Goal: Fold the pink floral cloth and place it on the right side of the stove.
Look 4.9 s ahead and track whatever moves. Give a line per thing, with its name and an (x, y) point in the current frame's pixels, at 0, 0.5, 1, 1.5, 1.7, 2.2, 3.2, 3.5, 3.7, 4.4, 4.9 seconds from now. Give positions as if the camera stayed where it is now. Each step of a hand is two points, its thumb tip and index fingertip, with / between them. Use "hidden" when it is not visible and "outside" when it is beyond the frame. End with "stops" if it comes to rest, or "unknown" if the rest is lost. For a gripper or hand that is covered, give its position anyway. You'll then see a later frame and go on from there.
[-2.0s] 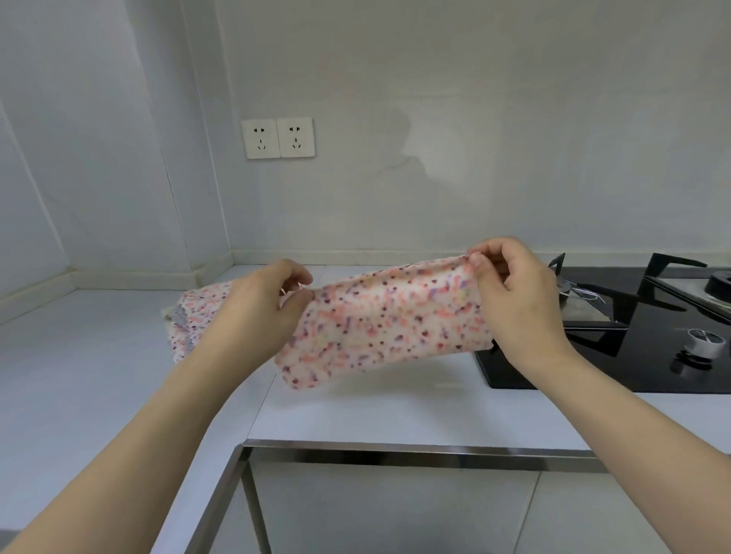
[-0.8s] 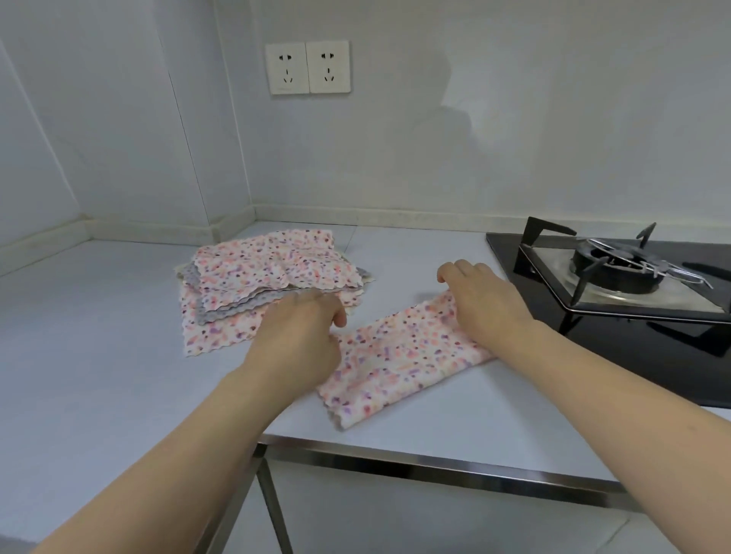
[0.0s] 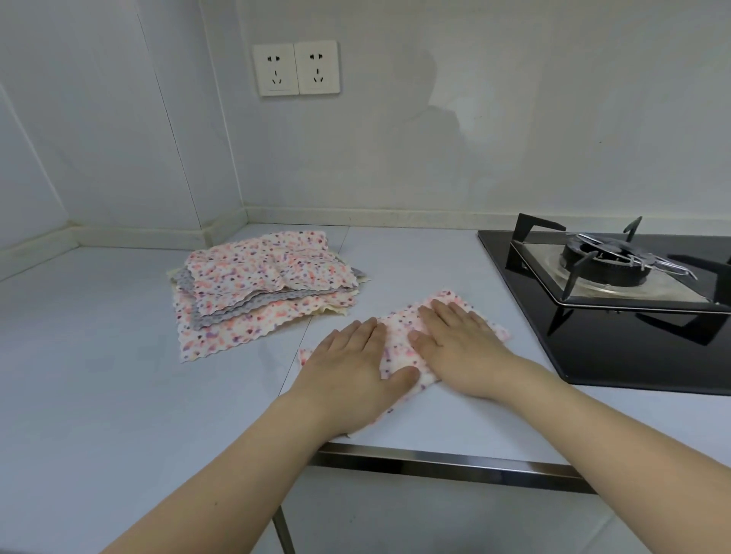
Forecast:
pink floral cloth: (400, 352) (409, 354) (419, 356) (420, 354) (425, 352) (423, 348) (417, 354) (400, 350) (394, 354) (372, 367) (390, 335)
left hand: (412, 366)/(384, 317) (377, 331)/(366, 319) (415, 297)/(425, 289) (422, 294)/(414, 301) (417, 292)/(410, 302) (422, 285)/(415, 293) (402, 299)/(395, 311) (367, 316)/(347, 328) (362, 316)/(343, 330) (255, 391)/(324, 391) (364, 298)/(363, 314)
right hand: (414, 332)/(421, 305) (443, 297)/(429, 282) (449, 299)/(448, 300) (449, 285)/(459, 298) (448, 283)/(456, 293) (451, 275)/(455, 289) (446, 311)/(438, 289) (446, 313)/(440, 290) (416, 312)/(419, 276) (334, 445)/(350, 432) (426, 311)/(433, 326)

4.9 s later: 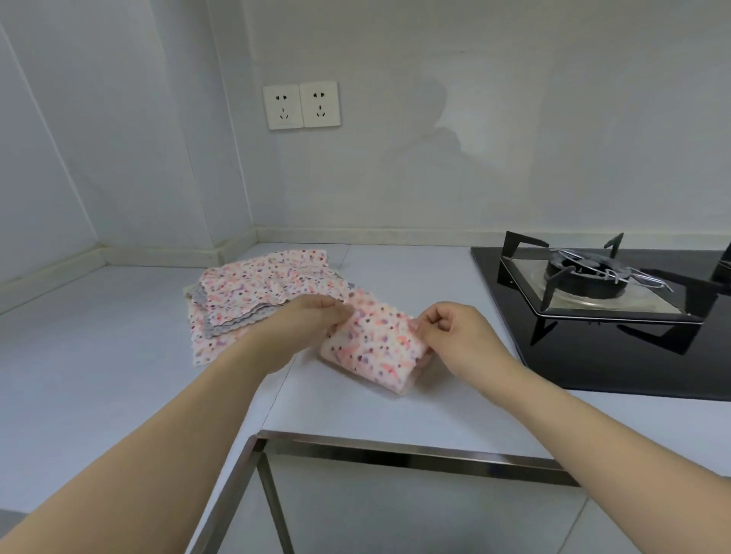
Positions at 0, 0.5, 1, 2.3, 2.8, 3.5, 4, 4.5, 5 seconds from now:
pink floral cloth: (377, 343) (391, 352) (397, 348) (391, 343) (389, 340) (486, 285) (466, 230) (622, 185) outside
left hand: (354, 310)/(354, 324) (377, 309)/(363, 322) (404, 323)/(391, 313) (401, 347)/(394, 362) (381, 302)/(378, 308) (468, 221)/(468, 251) (442, 168)/(446, 186) (633, 53)/(630, 73) outside
right hand: (408, 321)/(415, 335) (426, 315)/(432, 325) (423, 319)/(427, 324) (422, 318)/(433, 324) (416, 297)/(420, 291) (555, 243)/(519, 262) (515, 149)/(507, 174) outside/(718, 80) outside

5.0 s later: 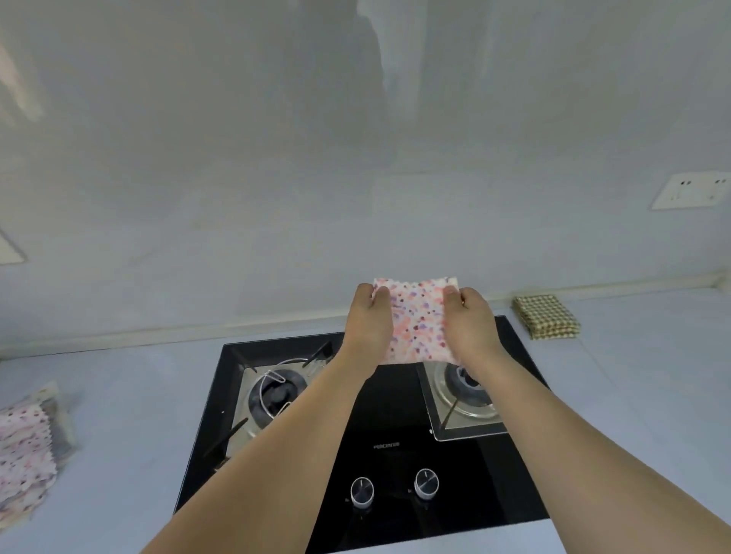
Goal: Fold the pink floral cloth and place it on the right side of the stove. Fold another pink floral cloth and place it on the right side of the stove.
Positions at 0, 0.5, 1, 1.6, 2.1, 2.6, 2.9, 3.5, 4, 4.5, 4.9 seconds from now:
pink floral cloth: (416, 321) (564, 333) (586, 325) (596, 319) (590, 318) (590, 318) hidden hidden hidden hidden hidden
pink floral cloth: (19, 451) (19, 451) (19, 451) (19, 451) (19, 451) (19, 451) (19, 451) (19, 451) outside outside outside
left hand: (379, 285)/(382, 285) (561, 297)/(566, 301) (588, 294)/(592, 296) (585, 311)/(576, 306) (467, 307)/(457, 288) (300, 350)/(288, 327) (168, 386)/(167, 362) outside outside outside outside
right hand: (453, 283)/(445, 302) (611, 308)/(599, 317) (636, 305)/(626, 309) (628, 329)/(619, 317) (511, 323)/(506, 301) (361, 350)/(360, 315) (222, 378)/(222, 343) (16, 440)/(22, 418) (3, 503)/(22, 478) outside/(9, 482) outside

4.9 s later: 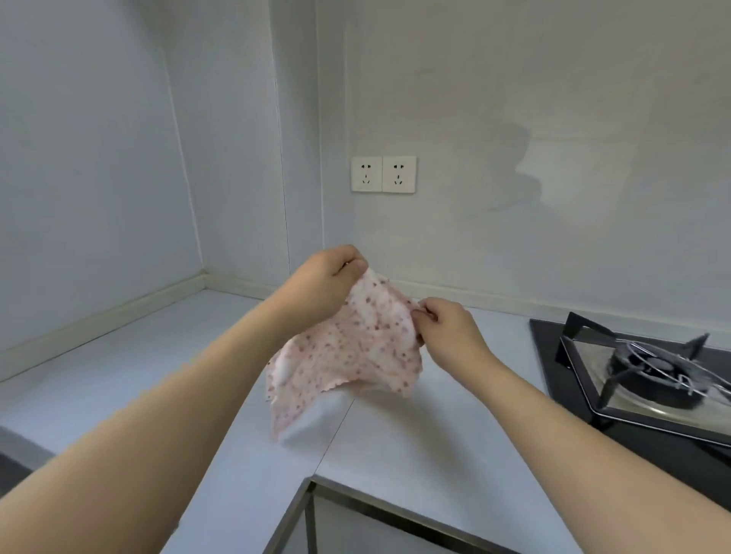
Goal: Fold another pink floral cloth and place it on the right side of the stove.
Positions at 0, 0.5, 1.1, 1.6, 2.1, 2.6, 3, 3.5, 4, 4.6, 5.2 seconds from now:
pink floral cloth: (348, 346) (432, 409) (435, 441) (434, 441) (430, 429) (431, 424) (447, 422) (441, 410) (461, 411) (446, 427) (462, 425)
left hand: (364, 261)/(360, 280) (364, 307)/(372, 313) (375, 439)/(387, 440) (385, 465)/(394, 461) (365, 423)/(377, 424) (373, 416)/(368, 419) (377, 395)/(379, 408) (368, 382)/(372, 382) (376, 371)/(382, 384) (401, 385)/(389, 392) (453, 442)/(451, 404)
right hand: (420, 313)/(416, 331) (535, 311)/(524, 318) (506, 433)/(502, 437) (496, 458)/(482, 453) (485, 433)/(488, 441) (497, 419)/(497, 417) (538, 390)/(534, 393) (535, 389)/(534, 388) (549, 369)/(552, 381) (501, 382)/(505, 380) (520, 395)/(514, 385)

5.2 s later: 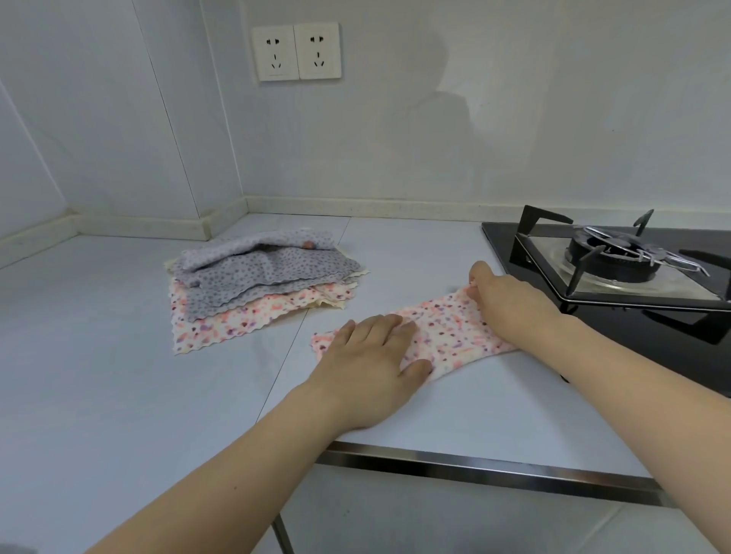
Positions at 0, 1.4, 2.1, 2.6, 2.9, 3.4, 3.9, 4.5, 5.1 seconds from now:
pink floral cloth: (428, 338) (412, 345) (415, 343) (414, 342) (413, 341) (410, 344) (423, 332) (420, 334) (410, 342)
left hand: (424, 357)/(415, 317) (329, 317)/(331, 326) (353, 312)/(347, 323) (342, 313)/(318, 333) (340, 330)/(321, 338) (349, 307)/(329, 341) (342, 342)/(330, 344) (341, 310)/(328, 336) (344, 332)/(322, 342)
right hand: (487, 295)/(480, 285) (425, 323)/(426, 293) (423, 322)/(426, 292) (425, 322)/(427, 291) (425, 323)/(426, 292) (426, 327)/(419, 300) (383, 390)/(376, 393) (394, 395)/(398, 405) (410, 322)/(409, 294)

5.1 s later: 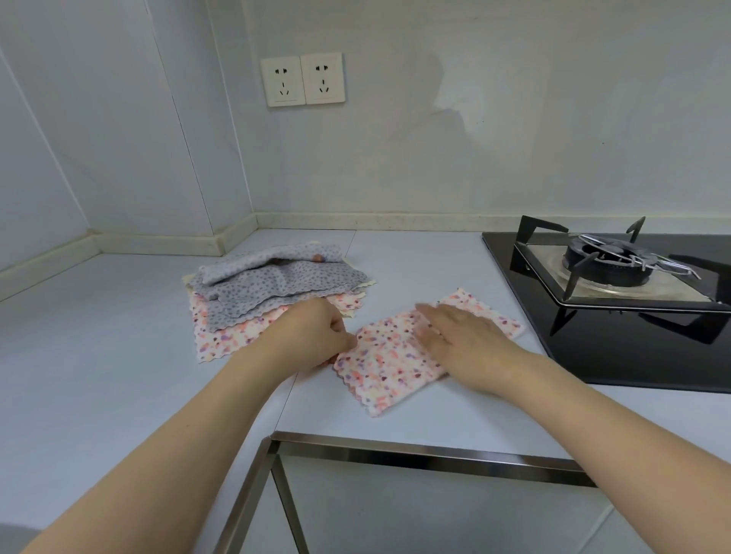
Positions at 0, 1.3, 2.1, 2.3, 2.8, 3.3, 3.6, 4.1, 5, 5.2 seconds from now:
pink floral cloth: (417, 347) (419, 348) (417, 371) (426, 350) (444, 353) (449, 350) (444, 356) (451, 343) (449, 313) (434, 283)
left hand: (355, 338)/(335, 349) (380, 349)/(378, 331) (372, 342)/(357, 359) (398, 310)/(391, 323) (426, 316)/(419, 306) (470, 388)/(440, 377) (442, 357)/(436, 363) (434, 298)/(426, 314) (408, 255)/(405, 277) (400, 237)/(398, 258)
right hand: (417, 328)/(415, 302) (447, 329)/(432, 295) (459, 348)/(467, 375) (481, 326)/(488, 350) (487, 333)/(486, 339) (491, 335)/(489, 329) (491, 335)/(483, 326) (501, 314)/(488, 287) (492, 278)/(493, 269) (470, 264)/(482, 244)

